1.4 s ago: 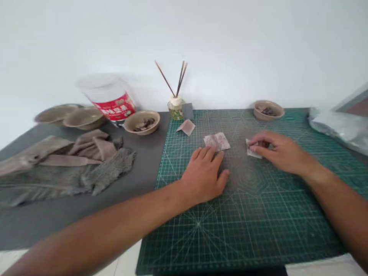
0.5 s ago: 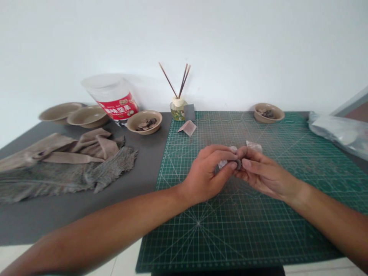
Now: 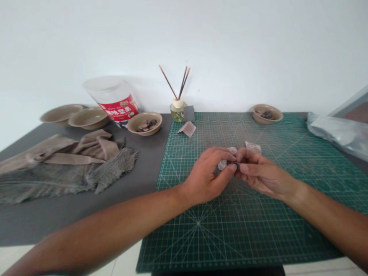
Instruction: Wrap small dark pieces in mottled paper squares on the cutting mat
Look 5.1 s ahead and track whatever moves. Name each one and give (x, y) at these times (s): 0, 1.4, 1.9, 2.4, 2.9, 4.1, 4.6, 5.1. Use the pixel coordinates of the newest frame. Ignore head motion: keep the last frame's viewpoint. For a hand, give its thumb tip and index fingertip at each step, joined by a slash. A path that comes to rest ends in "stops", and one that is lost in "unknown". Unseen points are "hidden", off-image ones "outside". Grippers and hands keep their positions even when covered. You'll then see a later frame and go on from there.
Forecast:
larger mottled paper square: (227, 159) (230, 168) (231, 170) (230, 169) (229, 170) (228, 170) (230, 173) (228, 173)
left hand: (234, 168)/(237, 162) (222, 177)/(225, 164) (222, 179)/(225, 165) (222, 180)/(224, 164) (223, 179)/(223, 164) (221, 180)/(223, 165) (220, 183)/(219, 169) (221, 183)/(219, 169)
right hand: (241, 168)/(240, 160) (233, 172)/(227, 173) (235, 171)/(228, 174) (232, 167)/(228, 170) (232, 172)/(229, 176) (232, 172)/(229, 176) (232, 171)/(228, 175) (231, 175)/(227, 179)

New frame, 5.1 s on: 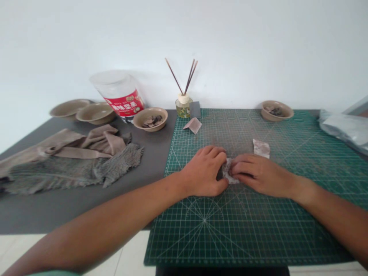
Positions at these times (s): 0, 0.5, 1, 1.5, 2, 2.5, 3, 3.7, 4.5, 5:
right hand: (238, 173)/(234, 177) (238, 166)/(236, 170) (235, 172)/(231, 175) (237, 166)/(235, 169) (235, 175)/(234, 178) (236, 165)/(233, 169) (236, 168)/(234, 172) (236, 176)/(234, 180) (236, 172)/(235, 176) (235, 166)/(234, 169)

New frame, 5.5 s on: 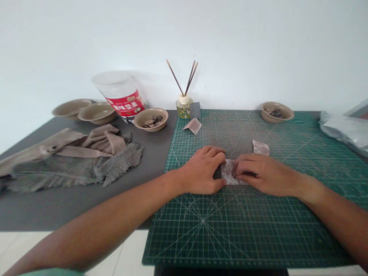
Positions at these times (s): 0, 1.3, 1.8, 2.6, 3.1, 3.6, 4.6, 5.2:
right hand: (236, 174)/(237, 179) (234, 172)/(236, 176) (231, 171)/(230, 176) (235, 179)/(235, 184) (233, 169)/(232, 173) (233, 169)/(231, 173) (232, 174)/(230, 178) (237, 174)/(237, 179)

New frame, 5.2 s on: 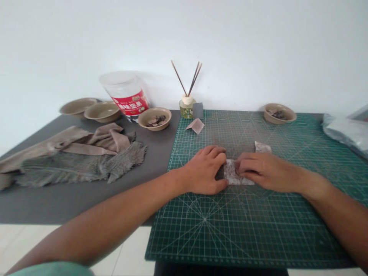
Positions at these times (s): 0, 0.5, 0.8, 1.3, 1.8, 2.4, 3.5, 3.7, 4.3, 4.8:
right hand: (238, 174)/(238, 179) (236, 172)/(235, 176) (237, 173)/(236, 178) (240, 166)/(240, 170) (234, 171)/(233, 176) (240, 174)/(241, 179) (237, 177)/(236, 181) (240, 171)/(240, 175) (239, 166)/(237, 169) (238, 175)/(240, 179)

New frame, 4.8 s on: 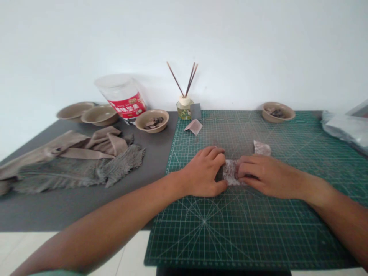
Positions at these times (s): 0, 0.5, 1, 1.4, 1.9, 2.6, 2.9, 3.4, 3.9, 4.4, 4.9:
left hand: (225, 183)/(224, 167) (224, 183)/(223, 166) (225, 183)/(224, 167) (225, 183)/(224, 168) (224, 181)/(223, 167) (225, 183)/(224, 168) (224, 182)/(223, 167) (229, 170)/(231, 156) (238, 172)/(236, 161) (233, 169)/(245, 163) (221, 154)/(228, 145)
right hand: (238, 175)/(239, 179) (237, 170)/(236, 173) (239, 175)/(240, 180) (236, 173)/(235, 177) (238, 166)/(239, 169) (238, 172)/(239, 175) (239, 168)/(239, 171) (236, 164)/(238, 166) (244, 163)/(244, 165) (248, 162)/(249, 166) (244, 162)/(249, 165)

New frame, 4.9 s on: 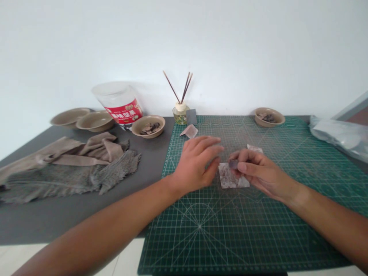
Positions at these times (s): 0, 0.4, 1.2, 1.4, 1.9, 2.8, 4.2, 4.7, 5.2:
small dark flat piece: (233, 164) (236, 178) hidden hidden hidden hidden hidden hidden hidden
larger mottled paper square: (233, 176) (233, 176) (239, 151) (243, 152) stops
creased pinkish-brown paper square: (190, 132) (191, 135) (222, 175) (222, 174) (222, 176) stops
left hand: (217, 159)/(223, 150) (204, 149)/(199, 138) (216, 174)/(224, 170) (216, 176)/(216, 172) (217, 177)/(219, 173) (218, 184)/(219, 173) (218, 186)/(218, 171) (217, 188)/(216, 173) (218, 188)/(219, 172)
right hand: (238, 167)/(243, 169) (242, 182)/(245, 178) (240, 160)/(234, 149) (234, 173)/(229, 164) (225, 175)/(222, 174) (229, 181)/(224, 183) (229, 178)/(225, 183) stops

